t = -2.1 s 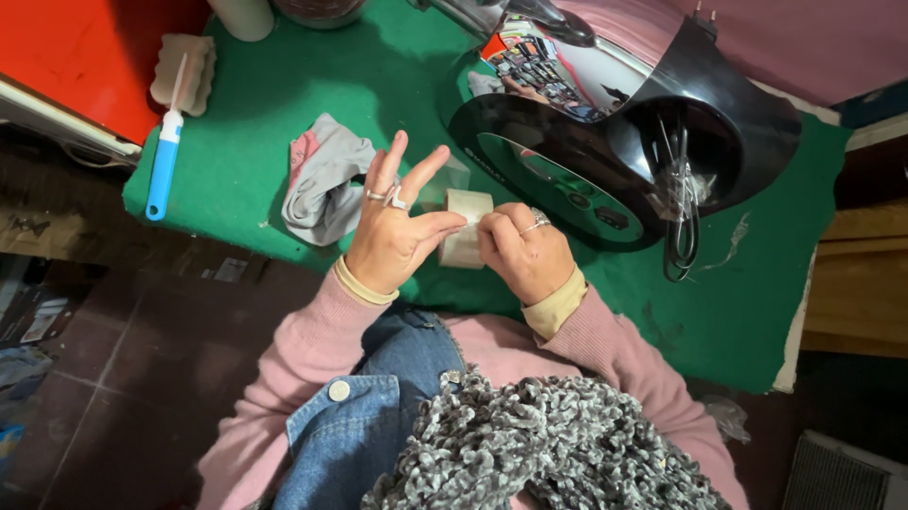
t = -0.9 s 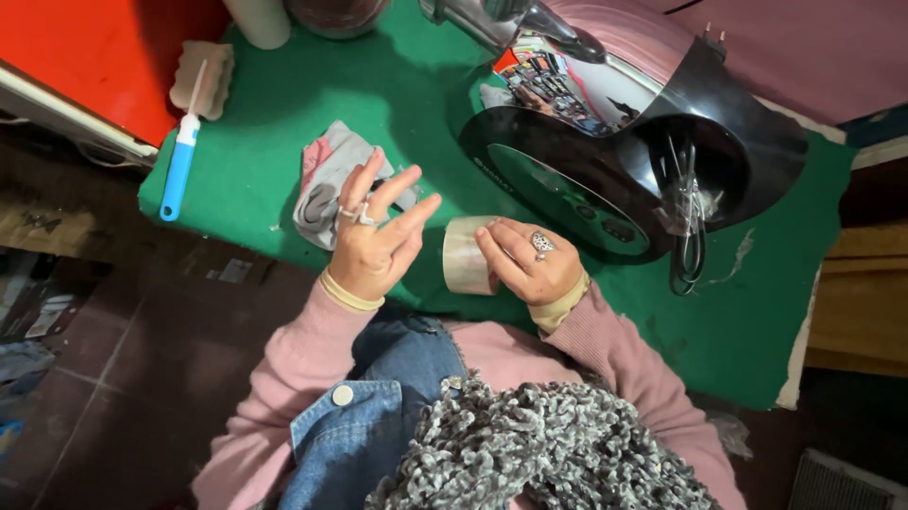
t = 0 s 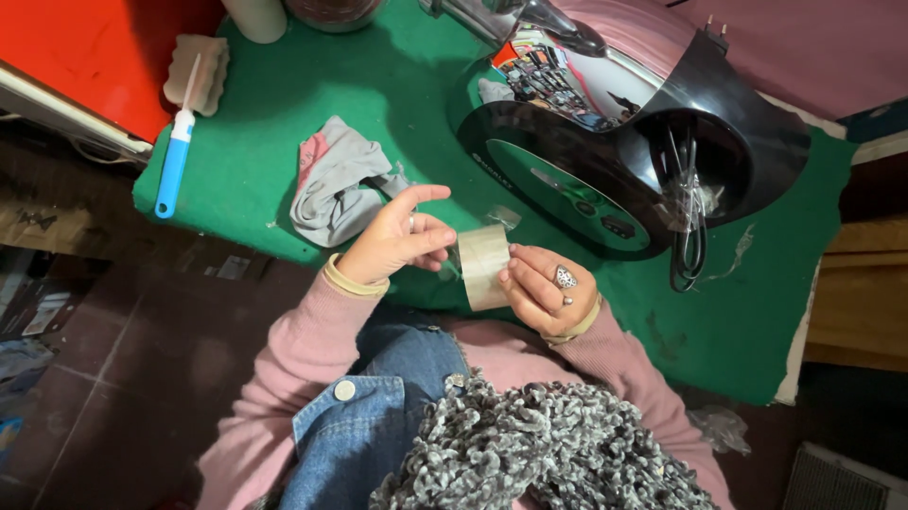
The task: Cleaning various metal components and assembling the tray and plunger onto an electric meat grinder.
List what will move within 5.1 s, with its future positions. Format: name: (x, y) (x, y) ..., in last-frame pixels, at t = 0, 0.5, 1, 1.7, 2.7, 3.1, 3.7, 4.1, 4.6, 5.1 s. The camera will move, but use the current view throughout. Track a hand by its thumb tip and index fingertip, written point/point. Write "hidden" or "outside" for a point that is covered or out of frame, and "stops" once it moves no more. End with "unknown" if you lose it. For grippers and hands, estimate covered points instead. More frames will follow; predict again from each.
roll of clear packing tape: (484, 266) (477, 271) (466, 250) (441, 221) stops
strip of clear tape: (475, 227) (467, 227) (408, 198) (554, 303) (695, 247) (657, 248) (656, 245) (655, 241) stops
left hand: (446, 236)/(447, 195) (444, 238)/(436, 189) (394, 210)/(364, 152) (529, 327)/(587, 293) (655, 240)/(680, 173) (645, 236)/(656, 184) (650, 223)/(653, 184) (643, 222)/(629, 191) (642, 221)/(628, 197) (641, 215)/(623, 188)
right hand: (513, 277)/(507, 276) (508, 273)/(498, 276) (488, 237)/(472, 209) (625, 298)/(531, 218) (733, 246)/(747, 250) (711, 242)/(721, 245) (717, 238)/(724, 244) (695, 238)/(703, 240) (685, 238)/(697, 240) (682, 232)/(690, 235)

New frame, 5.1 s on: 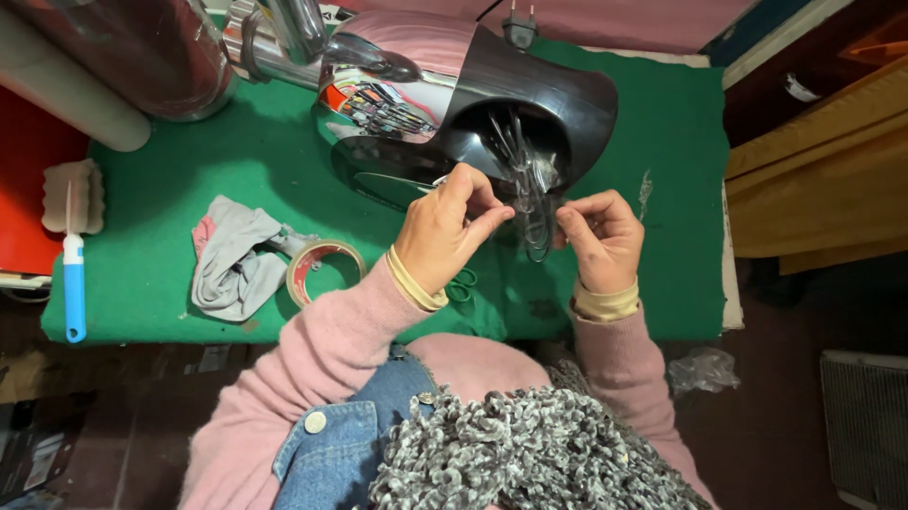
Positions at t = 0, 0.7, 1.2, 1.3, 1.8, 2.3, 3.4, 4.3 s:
left hand: (508, 212)/(481, 193) (507, 216)/(479, 196) (511, 220)/(487, 198) (512, 219)/(486, 196) (517, 216)/(497, 185) (517, 221)/(508, 175) (519, 208)/(500, 184) (520, 207)/(503, 177)
right hand: (565, 211)/(573, 211) (563, 212)/(570, 214) (577, 216)/(590, 216) (579, 214)/(591, 215) (570, 210)/(579, 211) (584, 206)/(597, 187) (564, 207)/(587, 181) (554, 223)/(591, 182)

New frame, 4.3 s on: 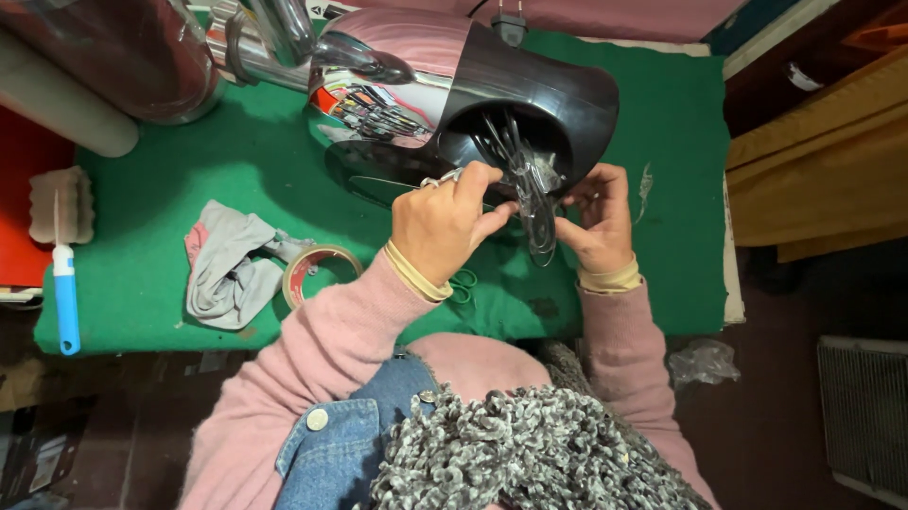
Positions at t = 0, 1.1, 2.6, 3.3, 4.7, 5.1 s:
black and chrome electric meat grinder: (455, 111) (455, 111) (450, 146) (446, 122) (448, 164) (452, 153)
left hand: (510, 205)/(492, 176) (509, 208)/(489, 182) (264, 64)/outside outside (319, 47)/outside (333, 46)/outside
right hand: (547, 219)/(584, 176) (536, 250)/(559, 204) (539, 121)/(547, 65) (528, 95)/(513, 23) (273, 118)/outside (283, 55)/outside

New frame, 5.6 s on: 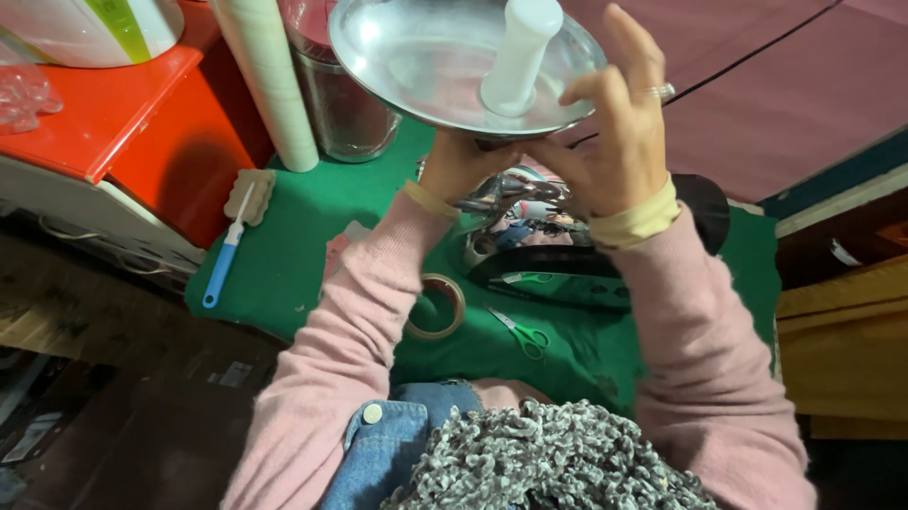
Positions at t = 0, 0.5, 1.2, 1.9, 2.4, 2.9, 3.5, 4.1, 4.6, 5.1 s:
black and chrome electric meat grinder: (570, 241) (565, 252) (553, 242) (554, 243) (554, 243) (558, 241) (561, 243) (566, 239) (549, 247) (560, 243)
oval metal feed tray: (468, 64) (475, 70) (469, 72) (473, 73) (473, 73) (473, 77) (474, 80) (476, 72) (470, 75) (496, 67)
white plastic plunger: (521, 57) (526, 58) (524, 58) (525, 60) (528, 59) (529, 62) (527, 65) (530, 59) (527, 64) (551, 55)
left hand: (520, 150)/(508, 93) (536, 146)/(505, 95) (535, 149)/(510, 96) (534, 154)/(514, 108) (533, 155)/(514, 111) (537, 158)/(516, 105) (538, 163)/(518, 115) (540, 167)/(521, 115) (528, 142)/(521, 107) (536, 144)/(527, 112)
right hand: (523, 146)/(573, 101) (508, 128)/(511, 139) (518, 130)/(527, 142) (518, 126)/(523, 140) (522, 125)/(527, 141) (485, 139)/(534, 137) (526, 130)/(542, 137) (502, 132)/(548, 137) (500, 139)/(518, 124) (517, 124)/(568, 138)

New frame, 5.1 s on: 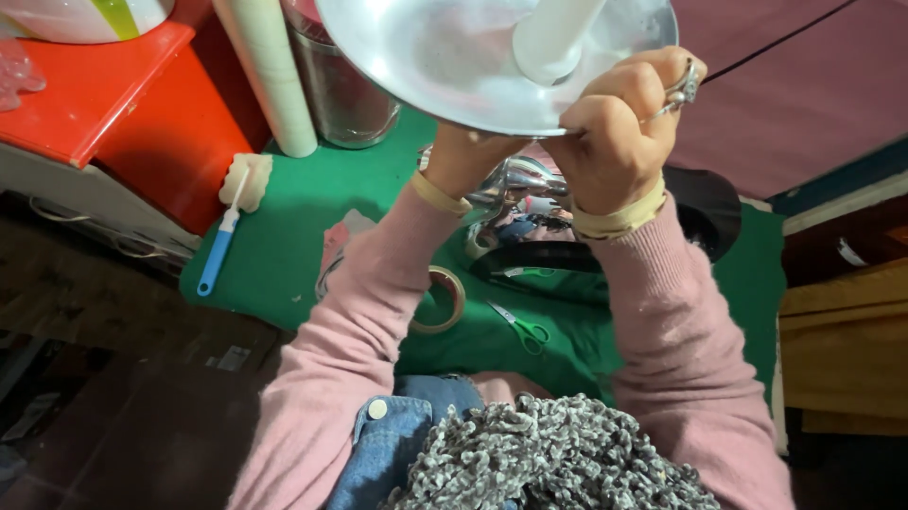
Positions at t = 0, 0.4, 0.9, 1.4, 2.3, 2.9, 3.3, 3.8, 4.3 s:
black and chrome electric meat grinder: (560, 234) (618, 202) stops
oval metal feed tray: (497, 45) (514, 34) (355, 175) (332, 271) (297, 267) (315, 253) (328, 244) (329, 223) (314, 245)
white plastic plunger: (556, 33) (524, 60) (473, 103) (371, 216) (389, 246) (437, 172) (431, 182) stops
left hand: (537, 129)/(527, 94) (553, 73)/(548, 50) (398, 182)/(376, 132) (310, 270)/(310, 224) (260, 296)/(258, 269) (191, 323)/(194, 299) (202, 335)/(206, 315) (245, 226)/(254, 213) (241, 232)/(255, 223)
right hand: (518, 108)/(573, 123) (574, 72)/(616, 65) (483, 267)/(480, 260) (425, 301)/(424, 241) (414, 306)/(386, 297) (422, 198)/(401, 182) (449, 284)/(430, 244) (497, 323)/(485, 285) (666, 282)/(680, 253)

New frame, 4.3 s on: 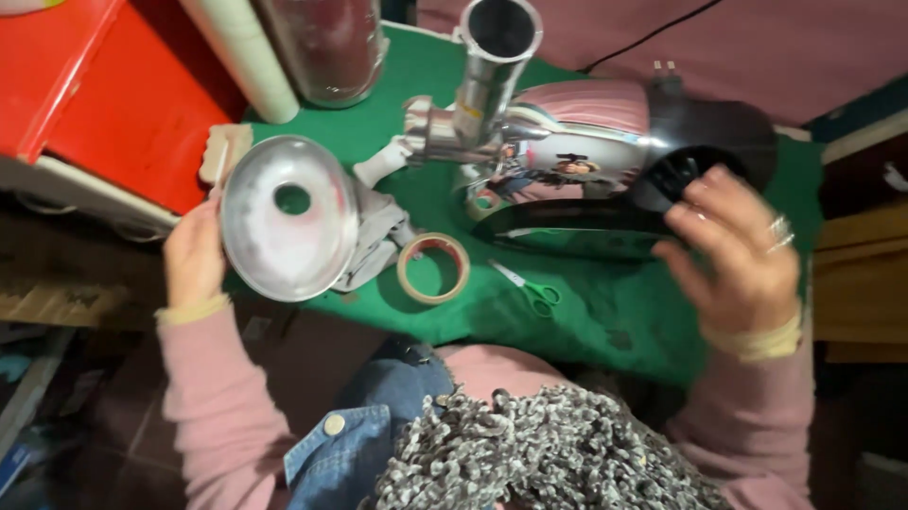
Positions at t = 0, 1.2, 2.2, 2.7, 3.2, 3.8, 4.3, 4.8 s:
roll of clear packing tape: (433, 269) (433, 269) (433, 269) (433, 269) (432, 262) (367, 107) (356, 121) (361, 127)
black and chrome electric meat grinder: (603, 167) (626, 177) (733, 123) (704, 127) stops
green-handled scissors: (528, 289) (528, 289) (528, 289) (528, 289) (512, 274) (525, 252) stops
left hand: (208, 210)/(224, 198) (422, 149)/(423, 128) outside (465, 138)/(436, 69) (454, 296)/(411, 226) (394, 131)/(326, 65) (386, 132)/(324, 96) (400, 150)/(334, 84)
right hand: (658, 255)/(672, 224) (729, 158)/(719, 107) (878, 94)/(885, 50) (851, 157)/(871, 107) (516, 302)/(507, 259) (531, 262)/(524, 249) stops

